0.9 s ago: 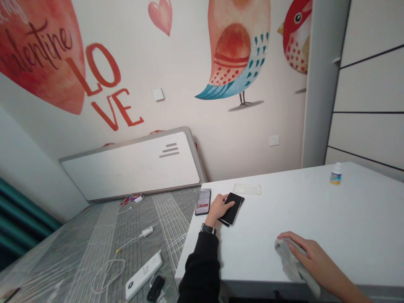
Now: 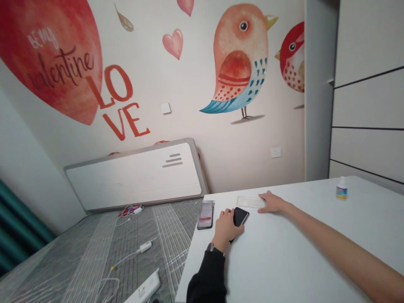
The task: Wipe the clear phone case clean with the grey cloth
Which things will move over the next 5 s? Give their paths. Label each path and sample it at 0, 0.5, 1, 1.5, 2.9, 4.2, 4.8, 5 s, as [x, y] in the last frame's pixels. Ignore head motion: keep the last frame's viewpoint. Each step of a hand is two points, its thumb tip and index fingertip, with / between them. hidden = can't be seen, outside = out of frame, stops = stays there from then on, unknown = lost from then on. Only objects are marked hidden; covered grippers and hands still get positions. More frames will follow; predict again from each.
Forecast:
grey cloth: [297, 255] [294, 236] [290, 220] [290, 220] [263, 253] [261, 249] [264, 233] [265, 233]
clear phone case: [251, 202] [263, 205] [274, 242] [269, 250] [267, 250] [265, 248] stops
left hand: [243, 224]/[236, 213] [250, 227]/[237, 204] [271, 265]/[270, 249] [264, 274]/[253, 240] [276, 281]/[246, 236] [275, 272]/[247, 233] stops
right hand: [258, 202]/[259, 196] [274, 214]/[269, 199] [257, 206]/[257, 201] [266, 191]/[262, 185] [271, 260]/[260, 259] [261, 241]/[258, 243] [264, 232]/[262, 234] [264, 233]/[260, 231]

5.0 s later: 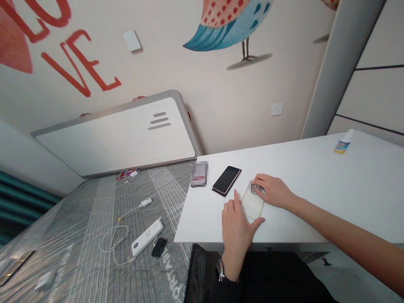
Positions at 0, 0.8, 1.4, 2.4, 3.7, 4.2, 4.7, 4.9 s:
grey cloth: [256, 189] [247, 208] [250, 198] [249, 195] [250, 212] [255, 209] [256, 208] [253, 210]
right hand: [255, 189]/[251, 187] [249, 204]/[247, 204] [253, 195]/[252, 201] [250, 195]/[250, 198] [254, 210]/[252, 215] [256, 212]/[253, 218] [254, 210]/[249, 211] [255, 209]/[247, 212]

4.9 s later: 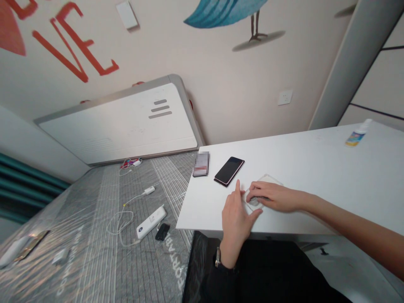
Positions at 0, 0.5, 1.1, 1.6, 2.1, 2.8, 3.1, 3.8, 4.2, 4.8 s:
grey cloth: [254, 201] [254, 200] [251, 199] [248, 197] [248, 200] [260, 181] [257, 185] [258, 181] [252, 184] [251, 188]
left hand: [258, 212]/[238, 181] [259, 211]/[239, 181] [259, 210]/[241, 183] [261, 210]/[241, 187] [261, 211]/[245, 190] [262, 211]/[245, 191] [262, 212]/[245, 190] [261, 212]/[245, 191] [261, 211]/[243, 190] [259, 210]/[240, 186]
right hand: [257, 200]/[248, 203] [260, 202]/[245, 209] [255, 194]/[252, 197] [256, 188]/[252, 192] [255, 189]/[252, 193] [260, 187]/[257, 193] [260, 182]/[256, 188] [259, 177]/[255, 180] [255, 188]/[250, 191] [257, 190]/[249, 191]

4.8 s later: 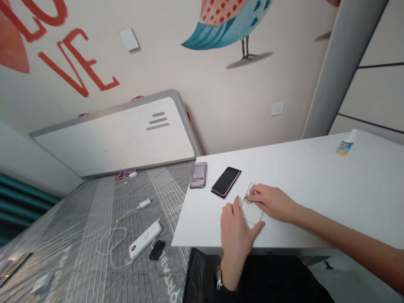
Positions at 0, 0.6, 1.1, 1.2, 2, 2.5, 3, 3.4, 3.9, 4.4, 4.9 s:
grey cloth: [249, 199] [248, 196] [249, 193] [260, 175] [275, 171] [276, 172] [276, 173] [255, 189] [258, 189] [259, 186] [255, 193]
left hand: [258, 222]/[238, 197] [255, 220]/[239, 199] [256, 222]/[238, 198] [257, 222]/[239, 198] [259, 223]/[247, 205] [259, 223]/[246, 204] [258, 223]/[247, 207] [258, 222]/[246, 204] [258, 221]/[239, 198] stops
right hand: [255, 201]/[248, 202] [255, 201]/[247, 206] [256, 193]/[248, 197] [262, 179]/[254, 177] [282, 162]/[268, 168] [282, 163]/[268, 168] [281, 165]/[267, 170] [262, 195]/[253, 190] [257, 217]/[249, 202] [259, 219]/[250, 200] [254, 212]/[247, 204]

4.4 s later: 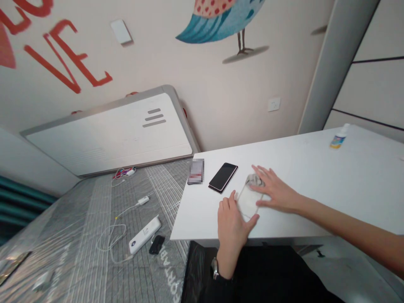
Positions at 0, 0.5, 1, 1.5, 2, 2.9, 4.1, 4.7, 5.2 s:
grey cloth: [254, 180] [251, 187] [247, 199] [249, 183] [247, 193] [259, 176] [251, 200] [249, 206] [251, 183]
right hand: [255, 211]/[246, 194] [250, 205]/[243, 198] [248, 197]/[245, 199] [247, 192]/[244, 194] [253, 192]/[245, 197] [255, 178]/[250, 180] [251, 199]/[248, 203] [250, 202]/[246, 205] [251, 184]/[247, 185]

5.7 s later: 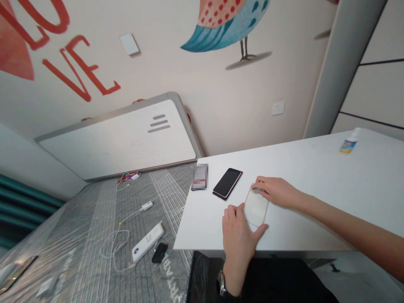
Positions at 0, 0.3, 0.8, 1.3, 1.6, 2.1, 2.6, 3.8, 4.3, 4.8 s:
grey cloth: [258, 190] [254, 195] [255, 187] [264, 178] [281, 164] [287, 161] [255, 195] [250, 198] [250, 206] [253, 213]
right hand: [259, 191]/[252, 190] [257, 199]/[247, 198] [261, 195]/[252, 198] [266, 177]/[257, 177] [281, 164]/[274, 160] [286, 160]/[281, 158] [254, 194]/[250, 197] [257, 206]/[248, 210] [255, 206]/[251, 208] [257, 203]/[251, 206]

